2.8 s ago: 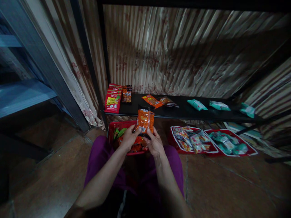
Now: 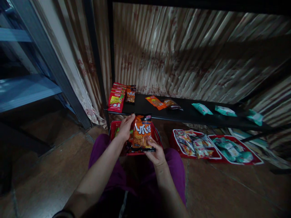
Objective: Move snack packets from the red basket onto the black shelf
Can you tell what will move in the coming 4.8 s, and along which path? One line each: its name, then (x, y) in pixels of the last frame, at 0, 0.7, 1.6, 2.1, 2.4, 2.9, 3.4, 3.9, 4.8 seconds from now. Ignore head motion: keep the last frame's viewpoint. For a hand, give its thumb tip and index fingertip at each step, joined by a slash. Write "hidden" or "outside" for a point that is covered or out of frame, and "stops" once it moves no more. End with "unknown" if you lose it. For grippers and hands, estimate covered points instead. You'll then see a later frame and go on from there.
orange and black snack packet: (142, 133) (139, 138) (145, 135) (143, 134) (141, 132) (141, 130) (139, 127) (139, 125) (136, 109)
left hand: (135, 115)/(135, 118) (136, 116)/(135, 120) (142, 134)/(142, 128) (141, 136)/(140, 129) (138, 133)/(138, 127) (139, 132)/(139, 129) (137, 129)/(137, 128) (137, 126)/(135, 126) (133, 111)/(132, 109)
right hand: (148, 143)/(146, 136) (151, 128)/(150, 123) (154, 120)/(155, 122) (154, 119)/(154, 123) (150, 123)/(149, 127) (143, 132)/(144, 129) (142, 130)/(143, 126) (138, 138)/(145, 125) (136, 117)/(142, 110)

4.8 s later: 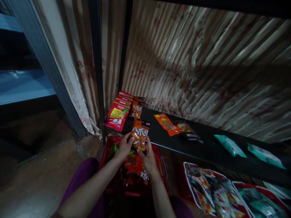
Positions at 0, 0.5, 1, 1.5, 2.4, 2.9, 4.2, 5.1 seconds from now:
orange and black snack packet: (140, 134) (139, 117) (138, 115) (137, 115) (137, 115) (137, 114) (134, 116) (134, 116)
orange and black snack packet: hidden hidden hidden hidden hidden hidden (126, 174) (137, 165)
left hand: (135, 137)/(134, 133) (135, 121)/(133, 115) (134, 121)/(133, 114) (134, 121)/(132, 114) (134, 120)/(133, 114) (134, 120)/(133, 113) (127, 180)/(123, 166) (134, 158)/(135, 154)
right hand: (137, 149)/(147, 136) (137, 125)/(145, 117) (138, 124)/(143, 117) (137, 124)/(141, 116) (138, 117)/(141, 115) (138, 117)/(140, 115) (133, 178)/(131, 177) unknown

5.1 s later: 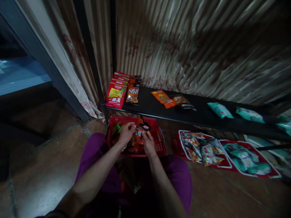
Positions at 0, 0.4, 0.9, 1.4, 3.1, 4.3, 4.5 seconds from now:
orange and black snack packet: (139, 131) (141, 137) (133, 138) (132, 136) (142, 127) (142, 125) (141, 124)
left hand: (135, 126)/(136, 124) (144, 129)/(140, 123) (135, 128)/(133, 126) (132, 124)/(131, 126) (140, 126)/(139, 122) stops

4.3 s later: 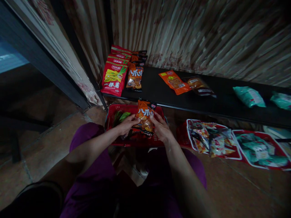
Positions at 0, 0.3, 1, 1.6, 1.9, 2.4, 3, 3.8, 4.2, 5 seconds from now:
orange and black snack packet: (145, 117) (143, 115) (146, 117) (147, 117) (145, 116) (140, 119) (135, 121) (133, 120) (134, 122) (138, 132)
left hand: (142, 120)/(142, 117) (141, 120)/(140, 118) (142, 125)/(141, 122) (140, 132)/(142, 124) (139, 132)/(141, 125) (138, 121)/(131, 110) (132, 111)/(133, 113) (125, 108)/(130, 110) (125, 109)/(130, 111) (137, 117)/(139, 120)
right hand: (150, 116)/(152, 111) (143, 127)/(149, 117) (145, 132)/(150, 123) (149, 131)/(153, 130) (150, 131)/(153, 129) (147, 131)/(148, 127) (145, 134)/(141, 127) (139, 137)/(136, 136) (132, 140)/(131, 141) (149, 119)/(149, 120)

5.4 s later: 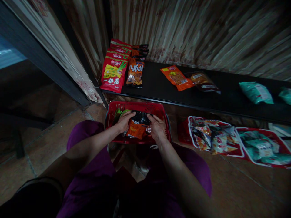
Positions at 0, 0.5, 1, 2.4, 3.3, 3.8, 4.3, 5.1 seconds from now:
orange and black snack packet: (138, 126) (140, 126) (136, 121) (136, 116) (136, 117) (135, 117) (136, 116) (141, 119)
right hand: (148, 114)/(149, 116) (150, 111)/(152, 113) (144, 118)/(144, 118) (141, 126)/(142, 120) unknown

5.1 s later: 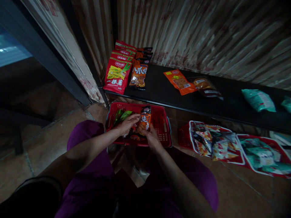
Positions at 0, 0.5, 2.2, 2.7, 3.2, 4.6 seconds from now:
orange and black snack packet: (143, 122) (141, 123) (143, 120) (145, 111) (147, 101) (141, 79)
left hand: (139, 119)/(141, 116) (138, 117)/(136, 117) (144, 117)/(141, 113) unknown
right hand: (141, 129)/(142, 122) (145, 132)/(142, 127) (146, 126)/(146, 121) unknown

